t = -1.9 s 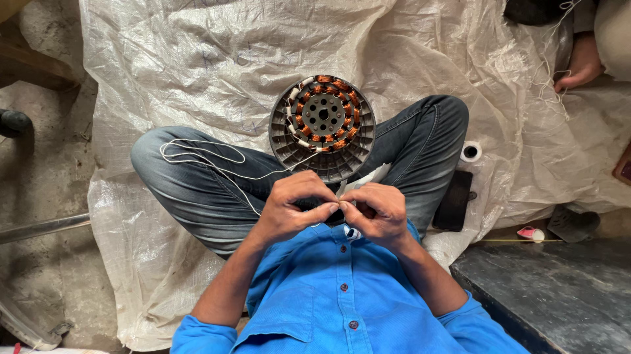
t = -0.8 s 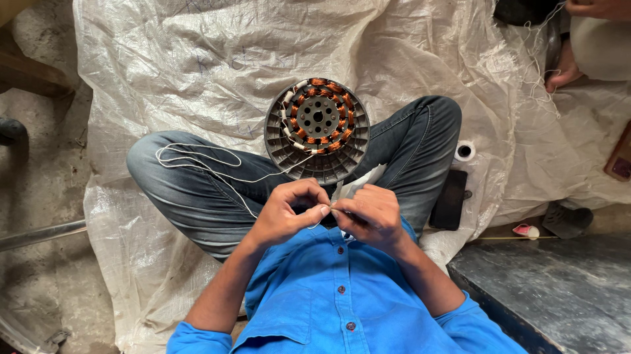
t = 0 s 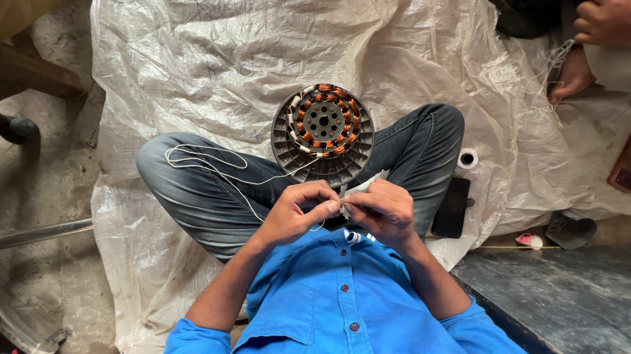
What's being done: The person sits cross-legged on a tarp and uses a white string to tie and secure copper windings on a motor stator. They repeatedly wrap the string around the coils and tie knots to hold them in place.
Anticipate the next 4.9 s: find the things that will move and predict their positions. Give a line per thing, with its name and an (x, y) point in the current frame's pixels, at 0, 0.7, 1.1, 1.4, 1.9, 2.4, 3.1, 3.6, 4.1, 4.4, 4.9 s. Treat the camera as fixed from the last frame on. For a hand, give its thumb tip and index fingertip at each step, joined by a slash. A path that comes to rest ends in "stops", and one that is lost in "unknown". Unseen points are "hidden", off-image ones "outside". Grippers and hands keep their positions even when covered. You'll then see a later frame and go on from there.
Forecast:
left hand: (334, 207)/(338, 208) (336, 212)/(336, 207) (334, 214)/(332, 208) (335, 208)/(334, 200) (337, 223)/(334, 218) (326, 202)/(323, 199) (322, 190)/(321, 191) (313, 187)/(314, 194) (306, 176)/(301, 171) (315, 175)/(310, 168) (315, 174)/(312, 164)
right hand: (345, 205)/(349, 197) (344, 212)/(348, 206) (345, 210)/(346, 204) (347, 205)/(345, 201) (348, 215)/(347, 206) (342, 203)/(343, 196) (351, 205)/(357, 198) (363, 187)/(365, 183) (358, 150)/(361, 145) (358, 139)/(359, 133) (348, 130)/(348, 127)

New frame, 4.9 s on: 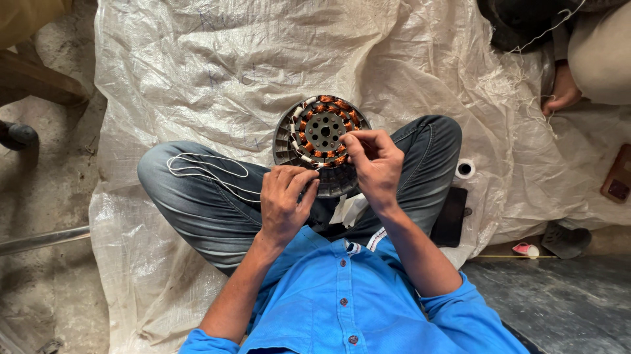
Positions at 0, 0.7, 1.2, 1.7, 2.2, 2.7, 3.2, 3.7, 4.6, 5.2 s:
white string: (221, 179) (221, 180) (258, 186) (284, 188) (309, 185) (307, 181) (312, 180) (314, 184) (314, 235) (339, 256)
left hand: (317, 181)/(314, 172) (319, 182)/(326, 173) (333, 217)/(335, 202) (343, 252)/(347, 247) (309, 195)/(323, 200) (307, 187)/(321, 195) (306, 190)/(319, 194) (318, 193)/(328, 197) (315, 200)/(324, 201) (311, 189)/(331, 198)
right hand: (349, 139)/(350, 135) (335, 139)/(338, 136) (299, 270)/(296, 257) (355, 235)/(349, 221) (520, 176)/(509, 171) (370, 200)/(384, 170) (331, 249)/(332, 241) (329, 187)/(340, 176) (334, 220)/(337, 212) (333, 197)/(328, 186)

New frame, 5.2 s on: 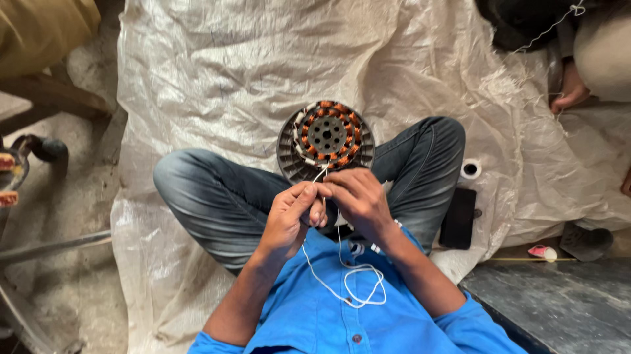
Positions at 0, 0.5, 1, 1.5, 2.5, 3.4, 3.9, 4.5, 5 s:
white string: (337, 251) (347, 245) (342, 240) (341, 236) (346, 245) (346, 226) (371, 232) (338, 272) (342, 242)
left hand: (309, 186)/(328, 194) (309, 116)/(301, 104) (320, 172)/(320, 160) stops
right hand: (332, 194)/(326, 183) (335, 187)/(336, 181) (328, 155)/(329, 151) (321, 137)/(326, 134) (328, 186)/(332, 178) (366, 238)/(358, 233) (380, 241)/(387, 221) (323, 194)/(323, 186) (358, 213)/(351, 220)

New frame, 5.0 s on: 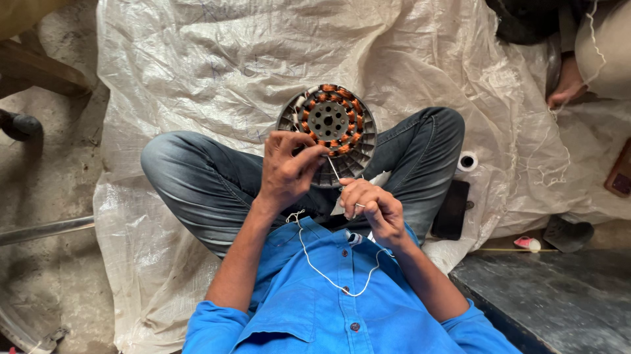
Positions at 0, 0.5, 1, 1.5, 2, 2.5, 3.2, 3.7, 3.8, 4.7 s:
white string: (345, 236) (345, 237) (346, 227) (348, 228) (342, 242) (349, 239) (354, 238) (357, 233) stops
left hand: (322, 162)/(324, 151) (321, 160)/(323, 149) (324, 180)/(332, 164) (296, 248)/(293, 232) (291, 214)/(291, 208) (314, 215)/(314, 213) (336, 201)/(337, 201) (326, 186)/(333, 192) (325, 181)/(330, 185) (323, 170)/(322, 163)
right hand: (364, 207)/(355, 214) (330, 228)/(335, 227) (349, 231)/(352, 222) (352, 232)/(354, 227) (356, 215)/(362, 203) (352, 219)/(352, 213) (349, 204)/(349, 192) (372, 193)/(373, 188) (379, 182)/(379, 177) (347, 138)/(348, 137)

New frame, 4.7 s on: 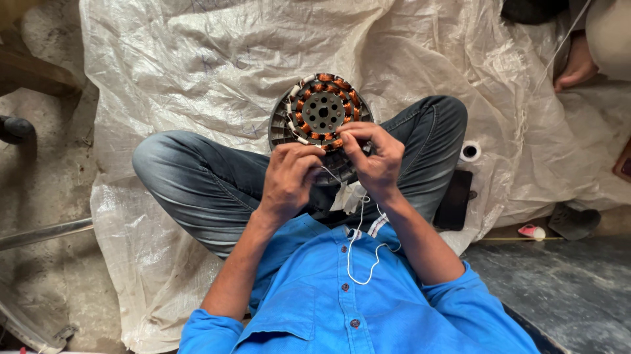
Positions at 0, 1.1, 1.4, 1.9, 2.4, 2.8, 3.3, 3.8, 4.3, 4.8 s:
white string: (358, 229) (357, 227) (358, 228) (317, 197) (314, 215) (355, 163) (332, 165) (329, 168) (338, 191) (321, 171)
left hand: (320, 168)/(319, 162) (324, 160)/(321, 153) (326, 160)/(321, 156) (335, 197)/(335, 189) (335, 226)/(341, 220) (288, 172)/(311, 171) (316, 192)/(337, 198) (310, 190)/(328, 193) (311, 187)/(327, 191) (315, 197)/(329, 200)
right hand: (345, 135)/(346, 134) (331, 122)/(334, 120) (330, 125)/(333, 120) (308, 251)/(302, 234) (348, 211)/(338, 198) (519, 177)/(508, 169) (372, 163)/(382, 150) (339, 167)/(350, 157) (360, 243)/(361, 237) (330, 170)/(339, 163)

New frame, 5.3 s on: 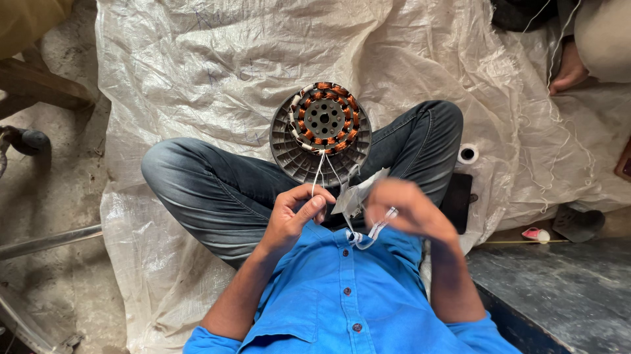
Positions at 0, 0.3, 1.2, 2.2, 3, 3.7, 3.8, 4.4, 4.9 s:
white string: (337, 187) (323, 178) (323, 168) (329, 152) (331, 152) (334, 191) (359, 234) (334, 176) (335, 186)
left hand: (321, 201)/(331, 204) (325, 207)/(335, 208) (319, 181)/(339, 171) (333, 165)/(327, 149) (328, 160)/(329, 146) (325, 165)/(328, 152) (325, 163)/(327, 152) (323, 165)/(326, 155) (328, 162)/(326, 153)
right hand: (366, 216)/(371, 216) (332, 170)/(340, 163) (334, 188)/(329, 174) (338, 163)/(341, 158) (325, 133)/(331, 115) (348, 251)/(350, 240) (383, 296)/(378, 279) (332, 184)/(337, 178) (360, 222)/(356, 229)

